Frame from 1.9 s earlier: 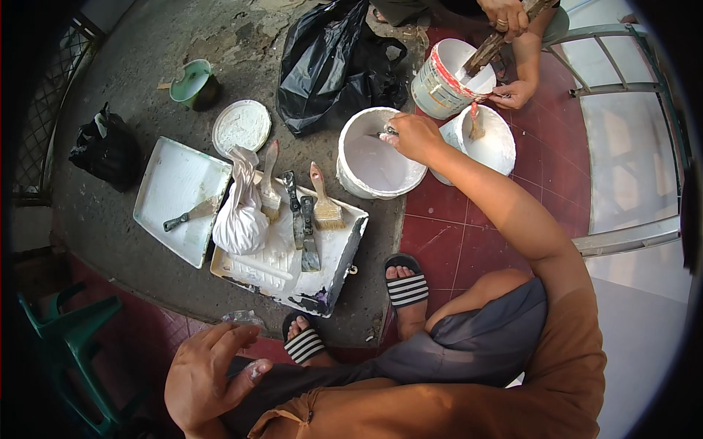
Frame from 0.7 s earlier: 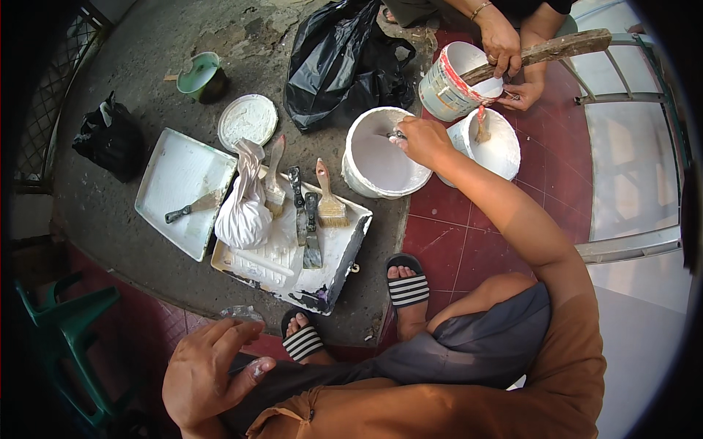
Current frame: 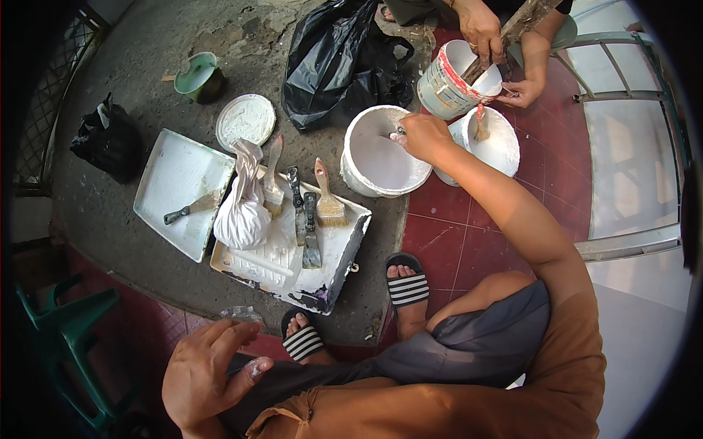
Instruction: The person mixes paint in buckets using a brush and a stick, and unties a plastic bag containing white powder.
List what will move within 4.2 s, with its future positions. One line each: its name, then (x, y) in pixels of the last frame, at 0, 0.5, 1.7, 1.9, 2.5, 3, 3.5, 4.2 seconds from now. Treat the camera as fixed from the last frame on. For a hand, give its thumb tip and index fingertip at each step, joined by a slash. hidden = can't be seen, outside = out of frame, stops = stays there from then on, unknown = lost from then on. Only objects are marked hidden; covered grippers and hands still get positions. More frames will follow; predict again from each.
black-handled putty knife: (397, 132) (397, 154) (395, 138) (401, 152) (397, 135) (401, 137) (375, 165) (404, 171)
wide white paint bucket: (386, 153) (386, 153) (386, 153) (386, 153) (386, 153) (386, 153) (384, 152) (395, 170)
right hand: (395, 139)/(405, 134) (396, 154)/(408, 147) (401, 143)/(407, 136) (404, 155)/(413, 147) (394, 145)/(401, 134) (397, 145)/(406, 140) (377, 170)/(380, 160) (413, 181)/(414, 174)

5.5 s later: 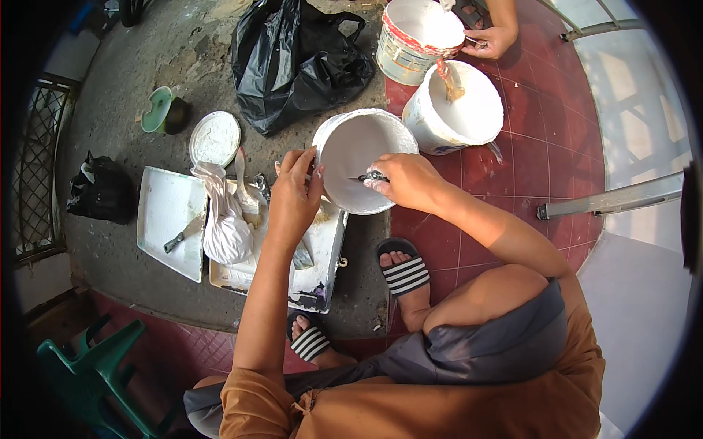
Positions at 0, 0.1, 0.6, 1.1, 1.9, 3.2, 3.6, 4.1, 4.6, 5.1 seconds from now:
black-handled putty knife: (370, 177) (369, 172) (357, 170) (375, 144) (351, 145) (367, 157) (348, 130) (349, 129) (350, 147) (349, 128)
wide white paint bucket: (365, 161) (364, 161) (365, 161) (361, 157) (359, 160) (352, 148) (345, 142) stops
left hand: (319, 169)/(316, 151) (318, 168)/(313, 151) (320, 169)/(315, 151) (320, 166)/(313, 149) (316, 166)/(310, 149) (307, 156)/(300, 143) (301, 146)/(295, 137) (299, 143)/(295, 134) (300, 143)/(295, 134) (305, 133)/(300, 112)
right hand: (372, 184)/(376, 172) (369, 178)/(375, 166) (363, 178)/(366, 165) (380, 152)/(386, 143) (370, 159)/(367, 146) (371, 162)/(379, 158) (348, 139)/(359, 138) (348, 139)/(360, 134) (350, 149)/(361, 140) (358, 128)/(358, 122)

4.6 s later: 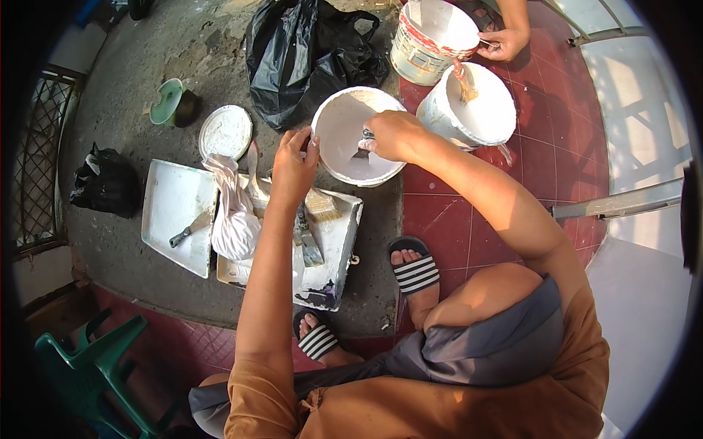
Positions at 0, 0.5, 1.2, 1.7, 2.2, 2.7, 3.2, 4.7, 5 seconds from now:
black-handled putty knife: (364, 145) (363, 126) (342, 117) stops
smaller white paint bucket: (468, 108) (468, 108) (463, 109) (464, 110) (465, 116) (482, 137) (487, 134) (467, 129) (465, 129)
left hand: (315, 139)/(309, 130) (322, 129)/(316, 108) (338, 114)/(329, 106) (356, 117)/(343, 103) (466, 185)/(423, 146) (478, 191)/(433, 123) (488, 196)/(430, 126) (484, 196)/(421, 138) (484, 196)/(421, 139)
right hand: (365, 146)/(375, 138) (373, 126)/(373, 120) (486, 94)/(498, 78) (504, 113)/(502, 118) (506, 123)/(502, 127) (517, 151)/(513, 152) (530, 144)/(527, 139) (517, 124)/(514, 116) (516, 122)/(513, 114)

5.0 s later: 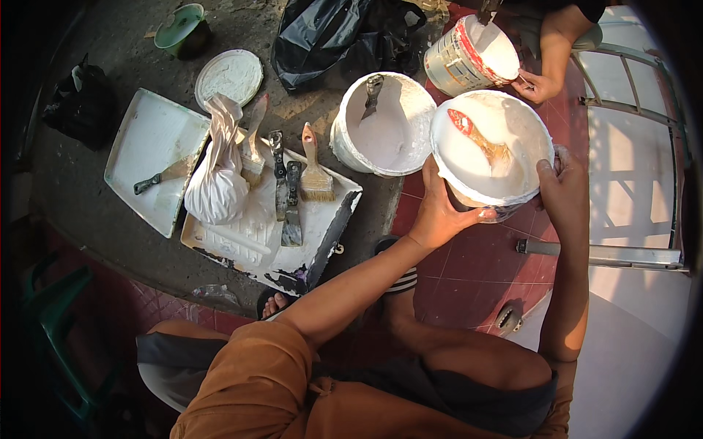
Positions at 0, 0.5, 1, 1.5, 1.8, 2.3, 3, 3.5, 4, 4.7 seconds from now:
black-handled putty knife: (372, 95) (372, 95) (372, 95) (372, 95) (373, 107) (368, 115) (377, 138) (393, 141) (395, 105) (389, 105)
smaller white paint bucket: (491, 151) (497, 152) (481, 170) (468, 175) stops
left hand: (491, 217)/(449, 147) (492, 214)/(444, 143) (474, 215)/(444, 156) (441, 243)/(428, 206) (370, 314)/(366, 255) (319, 343)/(292, 275) (286, 381)/(257, 306) unknown
right hand: (542, 162)/(539, 153) (540, 167)/(536, 156) (514, 188)/(514, 178) (509, 140)/(516, 124) (385, 98)/(370, 75) (376, 109)/(371, 101) (392, 139)/(391, 129) (397, 141)/(404, 129) (398, 112)/(404, 110) (395, 116)/(405, 113)

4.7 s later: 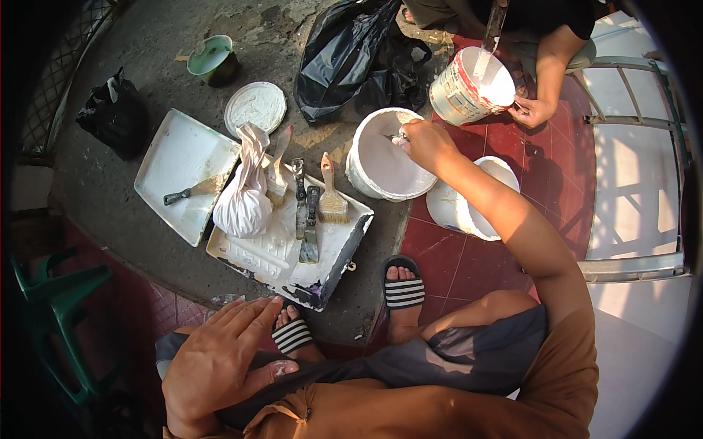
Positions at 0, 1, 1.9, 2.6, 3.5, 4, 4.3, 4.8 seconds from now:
black-handled putty knife: (398, 137) (400, 165) (391, 137) (402, 171) (396, 142) (391, 141) (393, 145) (409, 157)
right hand: (402, 147)/(412, 143) (401, 165)/(412, 158) (399, 143)/(403, 136) (404, 176)/(413, 167) (401, 150)/(407, 144) (399, 148)/(404, 142) (396, 153)/(401, 146) (410, 161)/(417, 154)

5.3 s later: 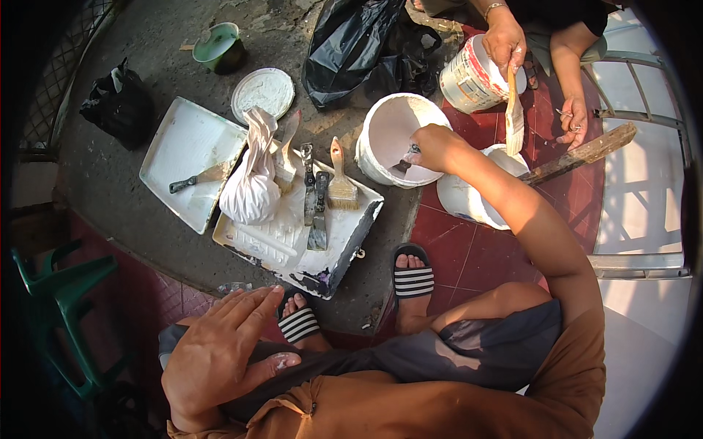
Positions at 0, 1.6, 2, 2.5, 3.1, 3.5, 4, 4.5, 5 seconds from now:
black-handled putty knife: (408, 159) (428, 118) (411, 127) (409, 152) (392, 138) (423, 147) (409, 160) (402, 153) (413, 138)
right hand: (409, 160)/(416, 151) (435, 123)/(440, 117) (424, 127)/(423, 125) (412, 153)/(422, 150) (398, 145)/(399, 136) (422, 152)/(431, 145) (408, 164)/(415, 154) (407, 157)/(411, 147) (418, 142)/(426, 134)

